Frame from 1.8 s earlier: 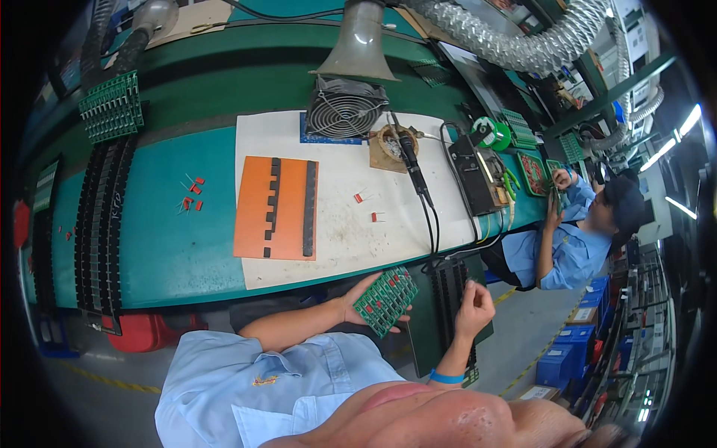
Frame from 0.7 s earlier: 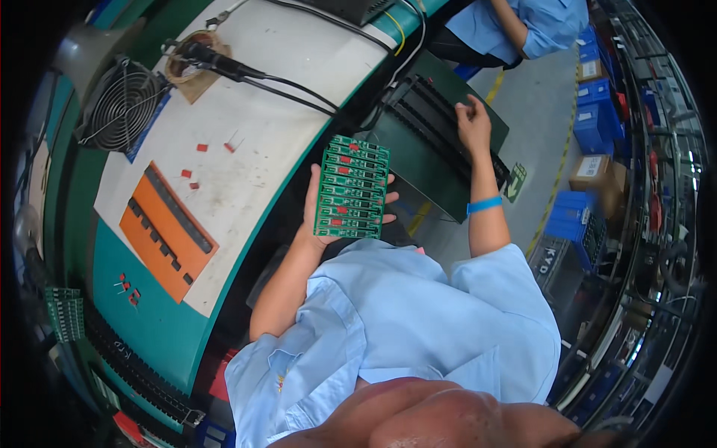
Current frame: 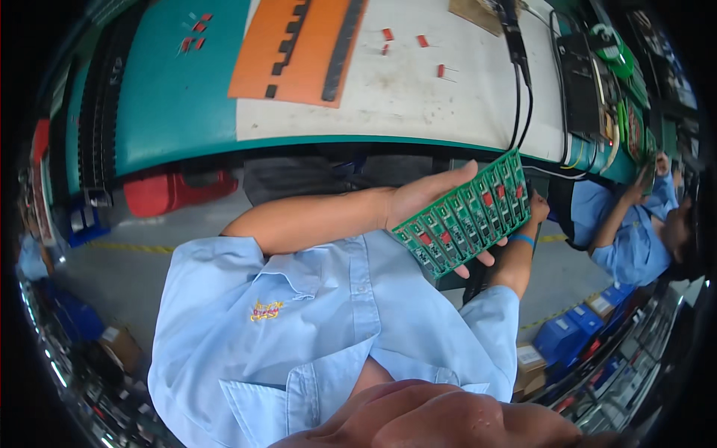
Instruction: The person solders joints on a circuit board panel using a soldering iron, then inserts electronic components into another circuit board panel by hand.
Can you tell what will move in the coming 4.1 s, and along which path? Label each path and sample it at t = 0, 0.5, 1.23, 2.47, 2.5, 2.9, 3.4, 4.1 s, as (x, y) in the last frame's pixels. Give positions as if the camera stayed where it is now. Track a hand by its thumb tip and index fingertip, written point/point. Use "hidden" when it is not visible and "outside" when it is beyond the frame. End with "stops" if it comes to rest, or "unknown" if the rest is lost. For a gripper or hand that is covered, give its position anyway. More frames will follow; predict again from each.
green circuit board panel: (468, 217) (249, 64) (247, 69) (259, 78) (259, 79) (256, 80) stops
left hand: (469, 157)/(506, 217) (173, 53)/outside (175, 81)/(266, 11) (180, 73)/(258, 15) (180, 73)/(253, 16) (183, 69)/(256, 13) stops
right hand: (539, 188)/(535, 199) (545, 199)/(552, 193) (248, 181)/(229, 155) (274, 106)/(259, 87) (273, 106)/(257, 87) (271, 107)/(244, 96) (272, 106)/(245, 93) (268, 113)/(251, 97)

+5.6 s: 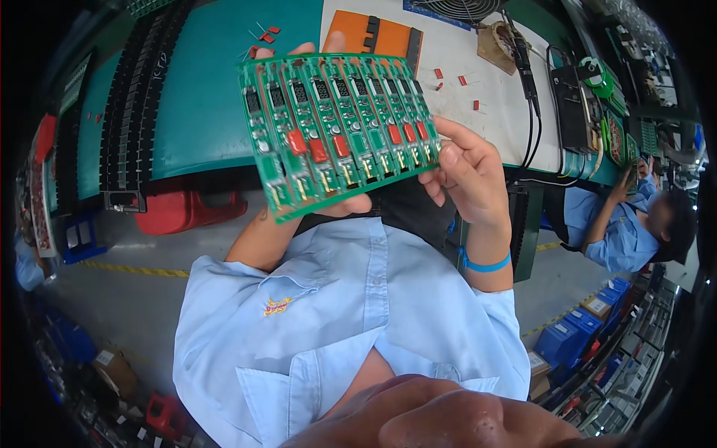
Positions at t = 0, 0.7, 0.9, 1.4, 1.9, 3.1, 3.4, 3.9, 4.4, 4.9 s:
green circuit board panel: (342, 125) (370, 182) (365, 183) (307, 95) (305, 100) stops
red film capacitor: (342, 146) (404, 173) (399, 170) (320, 55) (326, 57) (317, 57) (317, 55) (315, 56) (313, 58) (311, 60)
red film capacitor: (439, 86) (439, 86) (439, 86) (433, 92) (396, 138) (398, 147) (386, 150) (380, 150) (379, 153) (366, 148)
left hand: (323, 186)/(332, 46) (291, 138)/(407, 144) (275, 139)/(418, 148) (219, 94)/(320, 32) (228, 97)/(328, 37) (214, 100)/(316, 36) (208, 106)/(317, 32) (204, 111)/(316, 32) unknown
right hand: (439, 143)/(420, 120) (448, 138)/(420, 102) (434, 135)/(412, 102) (447, 102)/(443, 89) (405, 142)/(404, 129) (401, 154)/(399, 135) (396, 156)/(391, 138) (387, 155)/(384, 138) (385, 154)/(383, 139) (456, 116)/(462, 109)

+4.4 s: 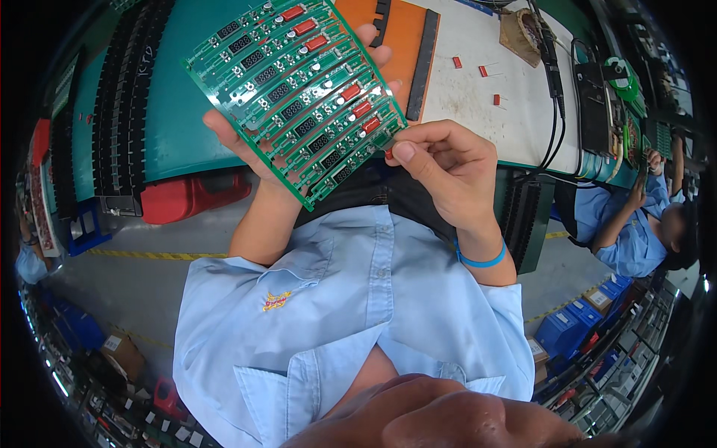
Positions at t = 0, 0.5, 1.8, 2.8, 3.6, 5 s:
green circuit board panel: (301, 95) (302, 94) (322, 102) (326, 108) (323, 96) (319, 100)
red film capacitor: (315, 43) (312, 45) (360, 66) (368, 76) (353, 64) (362, 69)
red film capacitor: (390, 155) (377, 144) hidden hidden (391, 166) hidden
red film capacitor: (496, 100) hidden (389, 109) (397, 114) (370, 102) hidden
red film capacitor: (483, 71) (483, 71) (483, 71) (483, 71) (483, 71) (383, 96)
right hand: (396, 154)/(395, 137) (476, 111)/(483, 104) (393, 126)/(392, 103) (403, 130)/(396, 109) (483, 90)/(490, 82) (396, 100)/(391, 85)

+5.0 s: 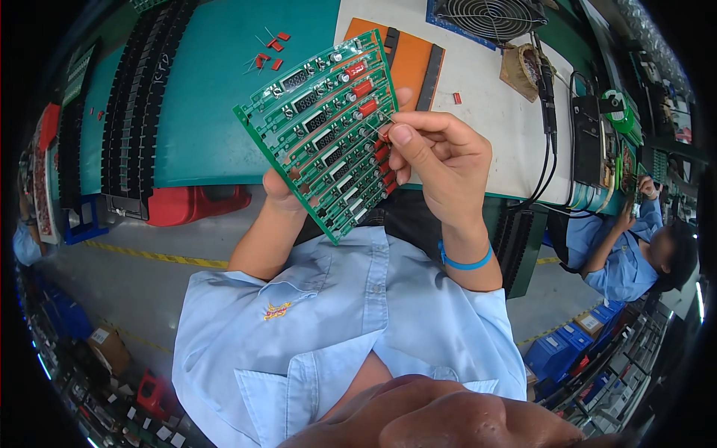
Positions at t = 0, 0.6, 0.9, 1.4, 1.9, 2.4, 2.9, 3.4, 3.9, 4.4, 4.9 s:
green circuit board panel: (327, 132) (328, 131) (327, 129) (331, 140) (327, 131) (341, 137) (342, 142) (348, 144) (351, 147) (357, 151) (329, 128)
red film capacitor: (367, 106) (369, 107) (369, 107) (373, 119) (362, 105) (378, 115) (383, 121) (387, 126) (389, 127) (391, 131) (344, 85)
red film capacitor: hidden hidden hidden hidden (390, 196) (387, 202) hidden hidden hidden hidden (422, 158)
red film capacitor: hidden hidden hidden hidden (368, 123) (383, 148) (385, 151) (388, 154) (389, 155) (391, 159) (375, 110)
red film capacitor: (385, 132) (388, 134) (387, 140) (385, 146) (383, 139) (380, 133) (384, 136) (387, 140) (389, 142) (391, 146) (359, 98)
red film capacitor: (456, 97) (456, 97) (456, 97) (456, 97) (456, 97) (445, 93) (399, 78) (393, 88) (394, 88) (391, 78) (292, 48)
left hand: (251, 179)/(363, 64) (253, 180)/(360, 61) (256, 183)/(359, 62) (248, 209)/(360, 70) (234, 160)/(356, 68) (260, 151)/(379, 79) (284, 178)/(369, 71) (273, 199)/(379, 81) (282, 193)/(388, 83) (296, 186)/(387, 85) (280, 204)/(334, 49)
right hand: (396, 136)/(393, 121) (400, 136)/(397, 124) (398, 139)/(394, 128) (388, 142)/(389, 132) (469, 108)/(473, 99) (454, 96)/(450, 83) (410, 85)/(407, 64) (406, 94)/(401, 76) (407, 92)/(404, 79) (408, 80)/(418, 70) (417, 206)/(407, 190)

